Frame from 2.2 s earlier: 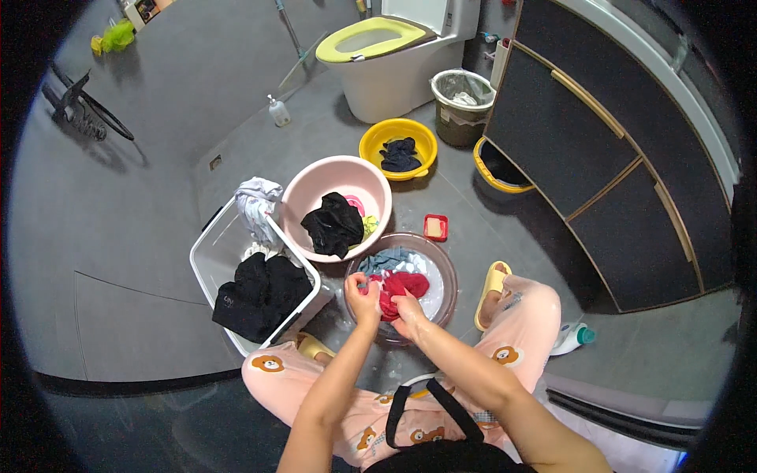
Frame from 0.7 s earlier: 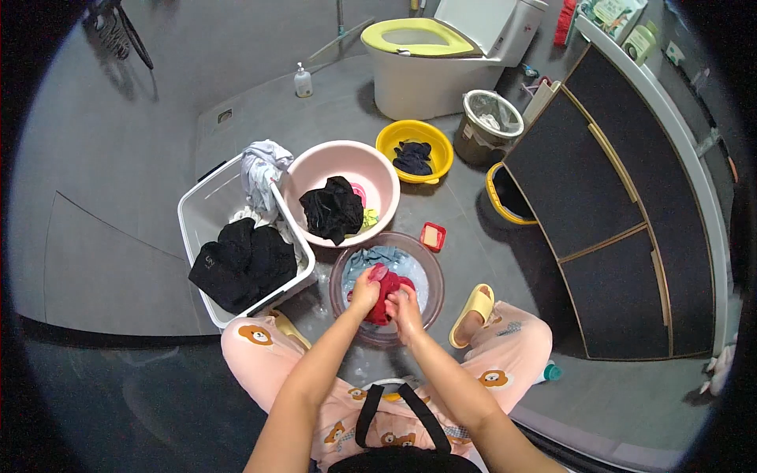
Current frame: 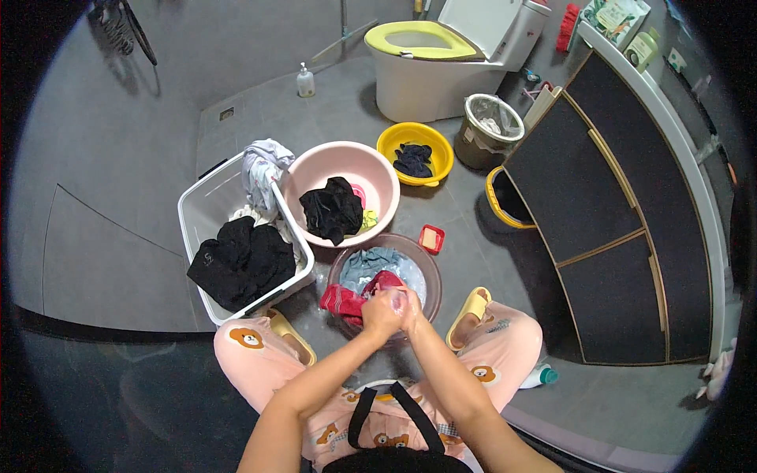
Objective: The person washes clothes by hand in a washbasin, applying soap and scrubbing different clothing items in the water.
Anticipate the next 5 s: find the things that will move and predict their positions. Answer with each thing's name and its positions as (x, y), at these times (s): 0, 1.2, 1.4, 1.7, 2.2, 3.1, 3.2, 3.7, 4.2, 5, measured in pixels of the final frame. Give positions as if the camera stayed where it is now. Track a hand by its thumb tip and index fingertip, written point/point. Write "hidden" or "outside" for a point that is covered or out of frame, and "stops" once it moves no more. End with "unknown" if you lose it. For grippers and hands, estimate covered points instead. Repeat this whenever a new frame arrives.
red garment: (361, 298) (384, 298) (378, 295) (366, 310) (369, 307) (367, 306) (362, 310) (371, 309) (386, 293) (376, 293)
left hand: (399, 292)/(392, 294) (382, 287)/(379, 284) (395, 297)/(390, 293) (401, 293)/(392, 298) (382, 279)/(381, 279) (400, 303)/(397, 305) (396, 293)/(393, 302) (386, 287)/(390, 285) (420, 306)/(411, 296) (393, 297)/(389, 289)
right hand: (393, 283)/(383, 279) (383, 291)/(374, 285) (396, 284)/(383, 280) (392, 282)/(381, 282) (369, 313)/(372, 298) (392, 288)/(383, 292) (391, 288)/(383, 292) (382, 303)/(386, 310) (411, 286)/(398, 280) (401, 284)/(391, 281)

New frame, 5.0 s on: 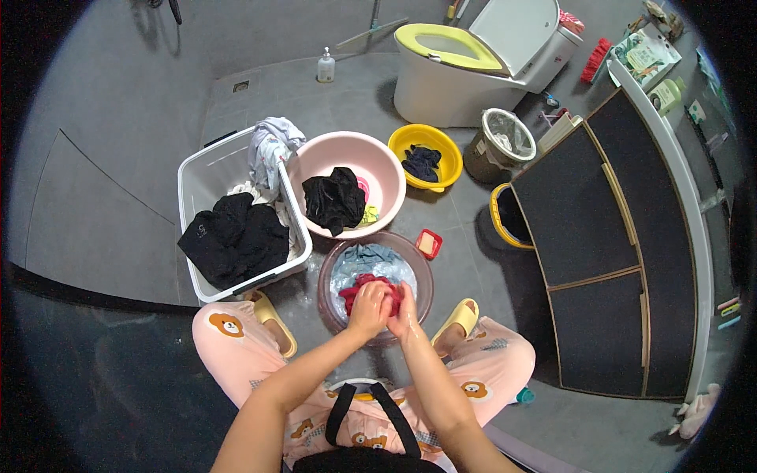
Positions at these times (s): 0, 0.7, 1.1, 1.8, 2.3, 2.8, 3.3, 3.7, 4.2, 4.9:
red garment: (370, 291) (368, 284) (377, 299) (394, 288) (384, 301) (374, 321) (370, 289) (381, 307) (379, 305) (388, 306)
left hand: (387, 298)/(384, 289) (370, 284)/(374, 288) (392, 314)/(391, 306) (389, 305)/(386, 296) (391, 303)/(387, 295) (381, 289)/(382, 292) (351, 252)/(371, 260) (375, 306)/(369, 295) (395, 312)/(391, 318) (368, 313)/(364, 299)
right hand: (396, 285)/(385, 281) (352, 310)/(359, 314) (395, 278)/(376, 287) (394, 285)/(385, 281) (395, 283)/(383, 284) (388, 280)/(377, 286) (387, 292)/(378, 288) (400, 303)/(394, 303) (396, 301)/(391, 299) (414, 296)/(419, 292)

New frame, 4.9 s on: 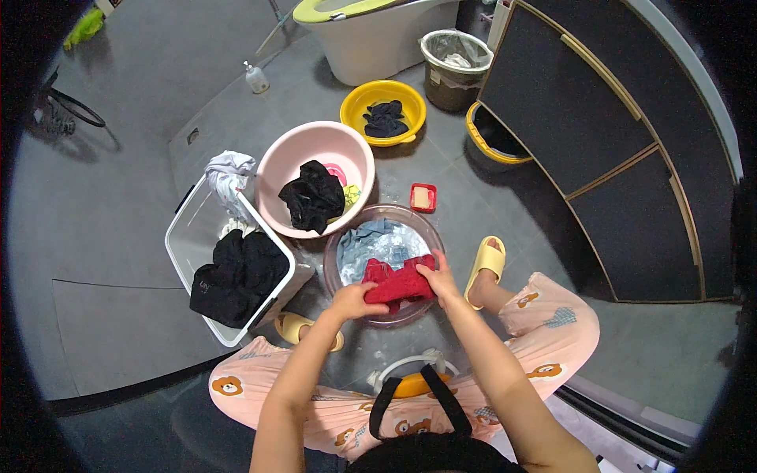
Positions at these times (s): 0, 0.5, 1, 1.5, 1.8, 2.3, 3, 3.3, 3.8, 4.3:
red garment: (397, 281) (390, 281) (395, 298) (404, 262) (396, 270) (397, 286) (400, 261) (403, 243) (406, 288) (392, 254)
left hand: (379, 297)/(373, 283) (370, 278)/(370, 257) (384, 259)/(383, 270) (390, 254)/(386, 240) (398, 270)/(396, 249) (398, 266)/(397, 260) (397, 291)/(388, 281) (392, 245)/(387, 229) (405, 262)/(403, 258) (381, 248)/(380, 237)
right hand: (419, 262)/(426, 254) (408, 257)/(394, 262) (392, 267)/(386, 272) (419, 256)/(430, 243) (405, 262)/(407, 242) (408, 257)/(408, 247) (408, 272)/(425, 266) (413, 256)/(429, 243) (416, 267)/(420, 257) (390, 268)/(395, 254)

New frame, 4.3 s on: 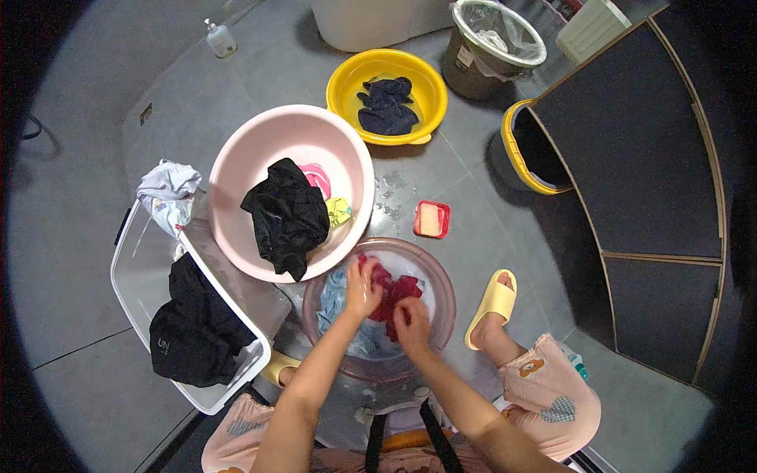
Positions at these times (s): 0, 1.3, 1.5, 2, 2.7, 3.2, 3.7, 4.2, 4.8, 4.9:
red garment: (392, 296) (382, 317) (398, 314) (385, 299) (380, 324) (368, 341) (386, 341) (372, 331) (380, 347) (369, 344)
left hand: (378, 285)/(377, 271) (380, 303)/(375, 291) (386, 291)/(380, 289) (352, 299)/(348, 291) (361, 357)/(363, 354) (345, 367)/(337, 354) (379, 344)/(388, 333) (355, 320)/(385, 313) (366, 331)/(383, 328) (357, 330)/(369, 329)
right hand: (389, 313)/(396, 296) (387, 294)/(400, 276) (403, 295)/(408, 288) (410, 304)/(419, 285) (404, 328)/(414, 309) (392, 329)/(404, 318) (396, 359)/(408, 328) (400, 327)/(399, 310) (407, 356)/(397, 358) (397, 357)/(386, 359)

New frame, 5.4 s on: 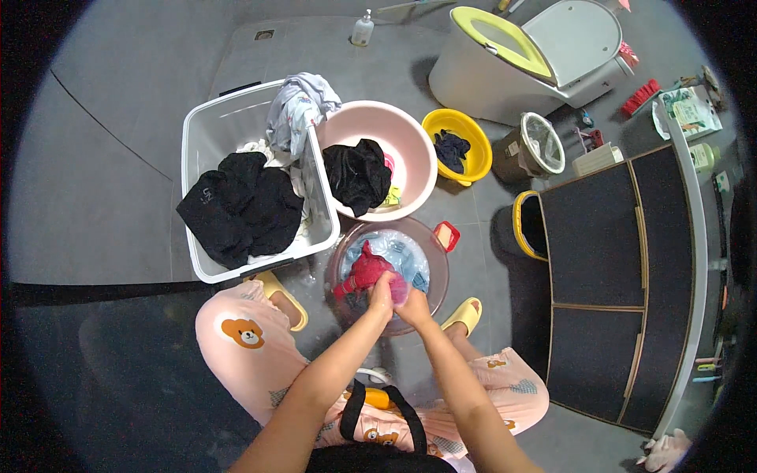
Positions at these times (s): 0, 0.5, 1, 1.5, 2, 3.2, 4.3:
red garment: (374, 274) (398, 278) (384, 277) (395, 277) (402, 299) (389, 302) (392, 317)
left hand: (392, 275)/(395, 275) (406, 281)/(410, 285) (402, 259)/(400, 267) (406, 283)/(407, 285) (406, 289)/(419, 289) (400, 276)/(411, 288) (393, 293)/(391, 288)
right hand: (391, 299)/(401, 289) (402, 312)/(397, 317) (401, 309)/(424, 289) (394, 325)/(395, 321) (423, 275)/(409, 268) (419, 285)/(408, 283) (397, 265)/(398, 277)

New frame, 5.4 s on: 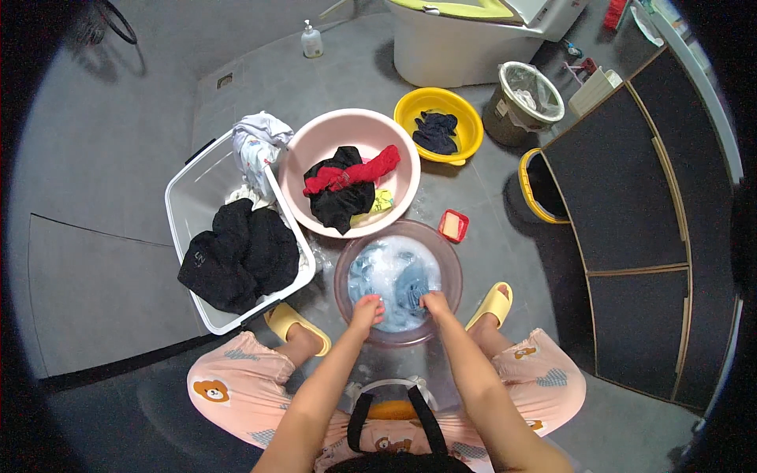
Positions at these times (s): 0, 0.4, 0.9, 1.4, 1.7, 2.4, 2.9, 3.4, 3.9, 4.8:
light blue garment: (400, 290) (405, 290) (412, 293) (408, 300) (407, 307) (407, 295) (406, 299) (404, 297) (401, 310) (383, 303)
left hand: (386, 297)/(387, 296) (379, 289)/(378, 289) (379, 287)/(377, 275) (402, 312)/(406, 309) (404, 324)/(410, 318) (389, 296)/(377, 290) (395, 288)/(400, 284) (357, 280)/(373, 280) (378, 285)/(398, 288) (388, 283)/(395, 283)
right hand: (430, 303)/(430, 299) (431, 307)/(430, 306) (450, 305)/(453, 309) (395, 342)/(401, 338) (433, 300)/(428, 303) (423, 327)/(425, 318) (429, 308)/(436, 299) (388, 343)/(380, 335) (425, 295)/(426, 282) (419, 301)/(412, 302)

